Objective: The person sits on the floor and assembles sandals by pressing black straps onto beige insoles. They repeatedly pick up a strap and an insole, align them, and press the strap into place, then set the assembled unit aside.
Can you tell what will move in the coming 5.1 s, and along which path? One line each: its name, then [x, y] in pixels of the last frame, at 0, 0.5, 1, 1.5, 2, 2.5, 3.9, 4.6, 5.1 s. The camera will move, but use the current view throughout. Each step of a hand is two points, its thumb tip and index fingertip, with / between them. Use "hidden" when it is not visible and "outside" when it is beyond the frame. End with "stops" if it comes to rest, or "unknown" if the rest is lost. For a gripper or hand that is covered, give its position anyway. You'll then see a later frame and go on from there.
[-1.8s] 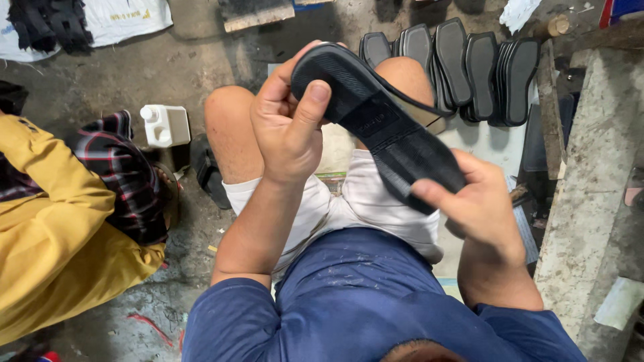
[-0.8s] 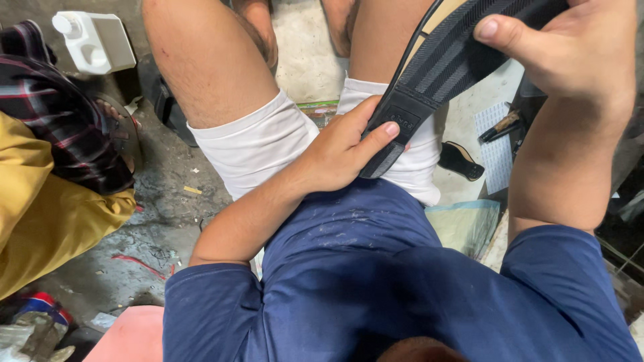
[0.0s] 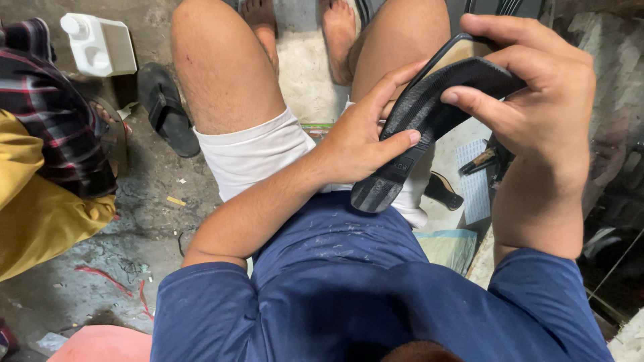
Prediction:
black sandal sole with beige-backed insole: [428, 116] [477, 117] [510, 98] [546, 112] [502, 89] [485, 108] [415, 87] [426, 85] [403, 87]
left hand: [415, 135]/[422, 61] [458, 127]/[481, 54] [486, 120]/[514, 56] [517, 130]/[546, 81] [464, 93]/[484, 56] [461, 120]/[489, 72] [418, 100]/[423, 82] [430, 97]/[431, 81] [426, 90]/[417, 80]
right hand: [450, 93]/[474, 72] [482, 109]/[517, 83] [521, 97]/[554, 79] [528, 117]/[576, 100] [538, 84]/[576, 75] [541, 102]/[581, 63] [429, 103]/[436, 85] [443, 105]/[444, 92] [453, 106]/[443, 95]

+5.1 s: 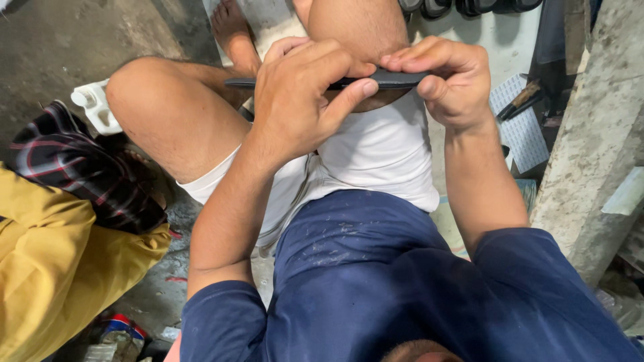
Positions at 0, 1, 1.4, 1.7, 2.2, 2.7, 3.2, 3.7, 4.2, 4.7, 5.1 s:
black sandal sole with beige-backed insole: [352, 81] [453, 169] [378, 146] [360, 114] [342, 106] [360, 112] [376, 104] [370, 102] [361, 103] [347, 98] [351, 94]
left hand: [373, 85]/[361, 72] [450, 234]/[448, 210] [357, 210]/[343, 186] [338, 195]/[316, 177] [337, 175]/[315, 164] [330, 182]/[315, 157] [341, 166]/[326, 155] [345, 150]/[336, 143] [352, 135]/[348, 132] [359, 132]/[365, 119] [372, 123]/[367, 120]
right hand: [425, 82]/[414, 67] [472, 257]/[497, 194] [394, 227]/[392, 179] [347, 198]/[344, 168] [333, 160]/[331, 150] [334, 163]/[332, 151] [349, 149]/[349, 138] [358, 140]/[363, 130] [369, 130]/[377, 123] [383, 131]/[391, 112] [391, 126]/[403, 109]

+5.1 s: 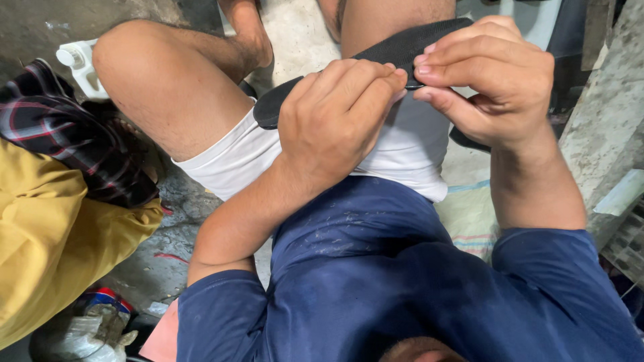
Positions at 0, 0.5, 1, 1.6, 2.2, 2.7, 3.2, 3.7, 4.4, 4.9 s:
black sandal sole with beige-backed insole: [377, 55] [400, 68] [402, 71] [386, 75] [474, 130] [492, 120] [446, 124] [434, 111] [435, 117] [449, 122]
left hand: [400, 87]/[396, 82] [395, 98]/[388, 83] [399, 99]/[400, 56] [382, 99]/[383, 59] [418, 133]/[464, 89] [463, 199]/[465, 183] [439, 210]/[435, 181] [430, 201]/[430, 181] [390, 186]/[382, 166] [418, 219]/[425, 173]
right hand: [414, 96]/[431, 76] [429, 90]/[442, 66] [430, 89]/[440, 68] [442, 84]/[441, 66] [565, 163]/[553, 118] [477, 193]/[509, 158] [443, 201]/[471, 155] [434, 199]/[468, 155] [458, 192]/[471, 151] [513, 192]/[521, 156]

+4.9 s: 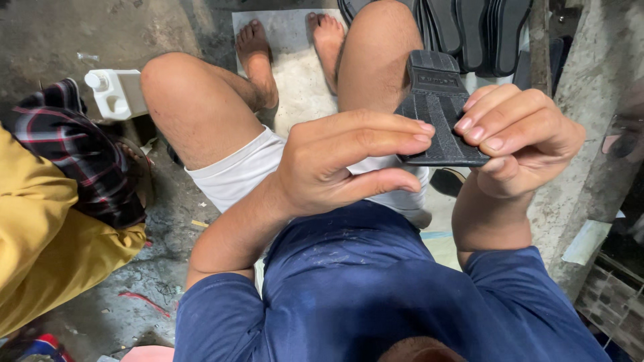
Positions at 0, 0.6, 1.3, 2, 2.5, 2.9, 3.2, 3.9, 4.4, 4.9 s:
black sandal sole with beige-backed insole: [439, 111] [362, 109] [366, 104] [376, 83] [370, 83] [373, 84] [384, 85] [385, 89] [381, 90] [361, 107]
left hand: [416, 186]/[423, 140] [345, 163]/[331, 138] [348, 162]/[336, 148] [355, 133]/[345, 105] [356, 116]/[351, 103] [369, 114]/[365, 91] [370, 107]/[368, 87] [372, 114]/[371, 93] [363, 117]/[358, 93] [331, 87]/[315, 48]
right hand: [488, 167]/[492, 144] [357, 146]/[365, 123] [357, 153]/[366, 136] [365, 115]/[368, 98] [370, 113]/[370, 104] [388, 110]/[386, 96] [410, 105]/[414, 74] [398, 105]/[408, 86] [406, 103]/[413, 83] [400, 154]/[411, 142]

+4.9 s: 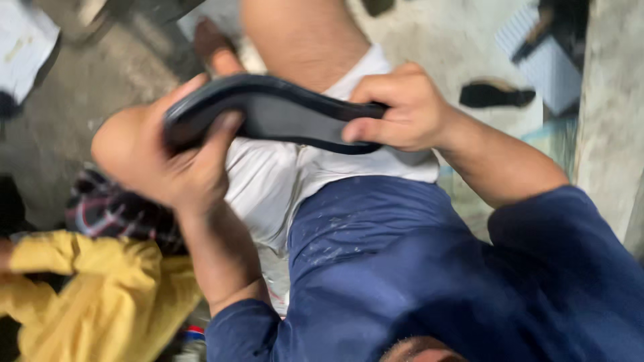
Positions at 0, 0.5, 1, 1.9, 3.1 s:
black sandal sole with beige-backed insole: [277, 116] [460, 77] [440, 58] hidden hidden
black rubber outsole: [495, 97] [495, 97] [495, 97] [495, 97] [446, 49]
beige insole with black edge: [495, 82] [495, 82] [495, 82] hidden [475, 42]
left hand: [235, 114]/[193, 88] [274, 58]/outside [201, 59]/[177, 25] [182, 82]/[160, 58] [492, 85]/outside
right hand: [346, 140]/[355, 119] [456, 97]/[446, 96] [440, 84]/[434, 85] [392, 77]/[401, 71] [508, 71]/[519, 26]

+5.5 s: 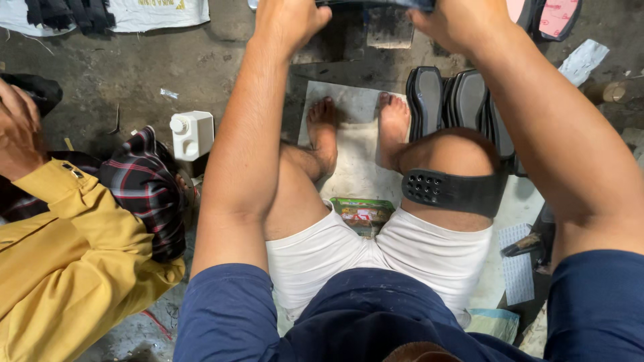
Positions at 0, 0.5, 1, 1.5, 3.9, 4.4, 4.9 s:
black rubber outsole: [453, 191] [453, 191] [453, 183] outside hidden hidden [606, 212]
beige insole with black edge: [372, 3] [401, 67] [432, 137] [466, 212] stops

